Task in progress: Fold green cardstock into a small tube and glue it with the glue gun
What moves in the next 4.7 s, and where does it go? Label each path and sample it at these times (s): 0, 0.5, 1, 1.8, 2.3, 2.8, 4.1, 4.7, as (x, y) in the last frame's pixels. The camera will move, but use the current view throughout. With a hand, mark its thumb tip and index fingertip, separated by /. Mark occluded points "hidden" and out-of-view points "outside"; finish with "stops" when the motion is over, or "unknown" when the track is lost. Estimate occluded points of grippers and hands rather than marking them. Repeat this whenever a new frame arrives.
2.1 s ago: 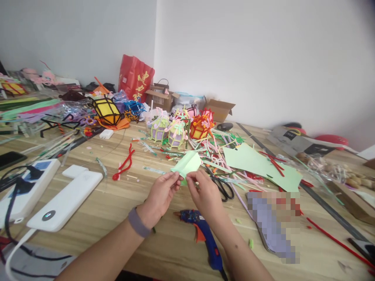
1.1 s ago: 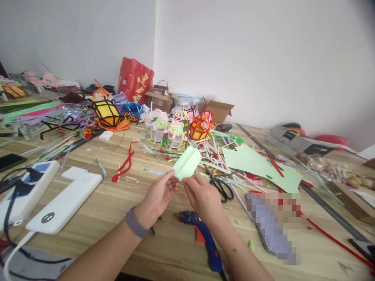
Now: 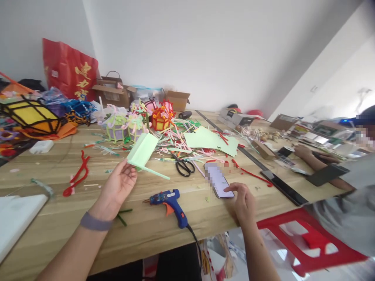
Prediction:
light green cardstock tube with pipe cleaner trim: (142, 151) (142, 151) (142, 151) (143, 152) (143, 152) (144, 153) (156, 148) (152, 150)
left hand: (127, 162)/(127, 162) (127, 162)/(126, 162) (128, 162)/(126, 162) (128, 163)/(127, 163) (129, 162)/(127, 163) (130, 163)/(129, 162) (140, 165)/(142, 164) (139, 162)/(137, 163)
right hand: (242, 185)/(227, 190) (239, 183)/(229, 198) (231, 182)/(222, 181) (231, 165)/(219, 166) (228, 165)/(219, 172) (221, 166)/(215, 169) (165, 133)/(169, 135) (165, 131)/(164, 135)

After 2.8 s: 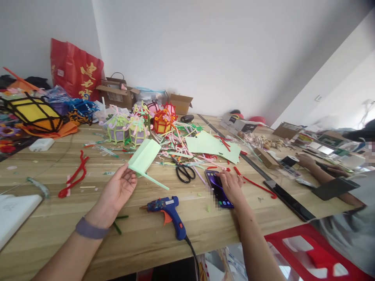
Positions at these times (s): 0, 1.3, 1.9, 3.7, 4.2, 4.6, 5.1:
light green cardstock tube with pipe cleaner trim: (145, 156) (157, 152) (153, 154) (134, 226) (137, 224) (157, 183) (152, 166)
left hand: (129, 166)/(128, 166) (140, 169)/(142, 168) (139, 166)/(137, 167) (129, 180)/(130, 177) (132, 178)/(136, 180) (135, 170)/(136, 170) (131, 165)/(129, 162)
right hand: (223, 173)/(217, 176) (168, 137)/(171, 139) (167, 135)/(166, 139) (139, 174)/(148, 181) (138, 174)/(141, 178) (155, 147)/(156, 159) (170, 136)/(174, 156)

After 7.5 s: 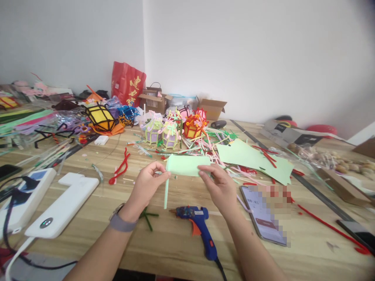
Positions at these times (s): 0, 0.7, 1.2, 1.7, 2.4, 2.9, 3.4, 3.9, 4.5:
light green cardstock tube with pipe cleaner trim: (187, 165) (180, 155) (182, 157) (179, 160) (184, 169) (184, 170) (185, 172) (187, 176) (184, 172)
left hand: (170, 172)/(164, 173) (159, 169)/(162, 181) (168, 172)/(170, 182) (168, 173)/(169, 182) (175, 182)/(175, 191) (176, 185)/(175, 192) (177, 187)/(176, 195) (181, 193)/(178, 200) (178, 187)/(177, 194)
right hand: (201, 171)/(198, 169) (207, 168)/(206, 166) (204, 174)/(200, 172) (199, 177)/(195, 174) (193, 184)/(189, 177) (191, 187)/(186, 181) (193, 191)/(187, 186) (199, 196)/(199, 175) (199, 205)/(198, 190)

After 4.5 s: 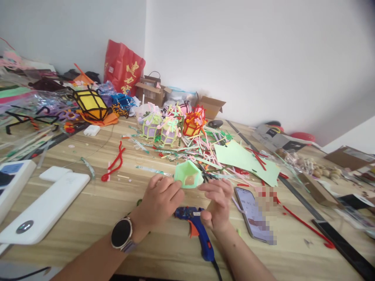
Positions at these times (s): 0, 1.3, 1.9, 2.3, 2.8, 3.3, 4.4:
light green cardstock tube with pipe cleaner trim: (189, 174) (190, 176) (190, 176) (189, 176) (192, 181) (195, 185) (191, 167)
left hand: (182, 190)/(179, 197) (185, 196)/(181, 201) (182, 192)/(180, 200) (182, 192)/(179, 201) (185, 198)/(180, 206) (187, 199)/(182, 207) (174, 175)/(171, 169)
right hand: (206, 211)/(203, 195) (188, 226)/(185, 202) (193, 190)/(207, 187) (198, 190)/(209, 186) (199, 195)/(211, 183) (194, 199)/(204, 174) (204, 177)/(202, 172)

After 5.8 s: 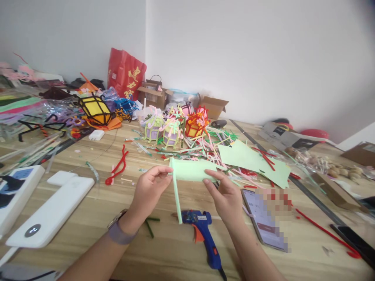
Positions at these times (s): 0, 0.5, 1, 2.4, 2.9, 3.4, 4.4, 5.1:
light green cardstock tube with pipe cleaner trim: (194, 170) (193, 168) (193, 168) (193, 168) (193, 170) (190, 172) (187, 173) (187, 173)
left hand: (170, 175)/(171, 170) (170, 174)/(170, 168) (168, 174)/(172, 170) (170, 177)/(170, 169) (170, 177)/(167, 177) (166, 166)/(161, 165) (166, 170)/(158, 168) (167, 171)/(160, 168)
right hand: (206, 180)/(203, 172) (205, 180)/(202, 175) (207, 179)/(204, 175) (207, 179)/(205, 174) (208, 178)/(205, 173) (205, 181)/(201, 177) (202, 185)/(196, 182) (202, 184)/(197, 181)

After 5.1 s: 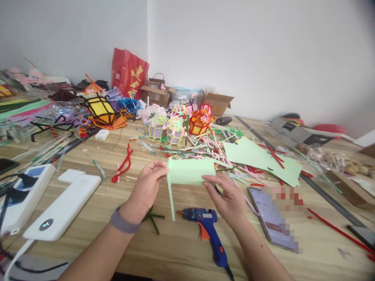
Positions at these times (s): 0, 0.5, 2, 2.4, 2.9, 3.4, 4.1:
left hand: (171, 169)/(163, 166) (171, 170)/(163, 167) (172, 169)/(169, 168) (170, 169)/(170, 165) (173, 170)/(172, 166) (174, 170)/(172, 163) (174, 178)/(174, 179)
right hand: (207, 182)/(201, 179) (206, 181)/(201, 178) (208, 177)/(208, 172) (209, 178)/(209, 172) (210, 176)/(209, 170) (213, 171)/(213, 168) (209, 174)/(208, 174)

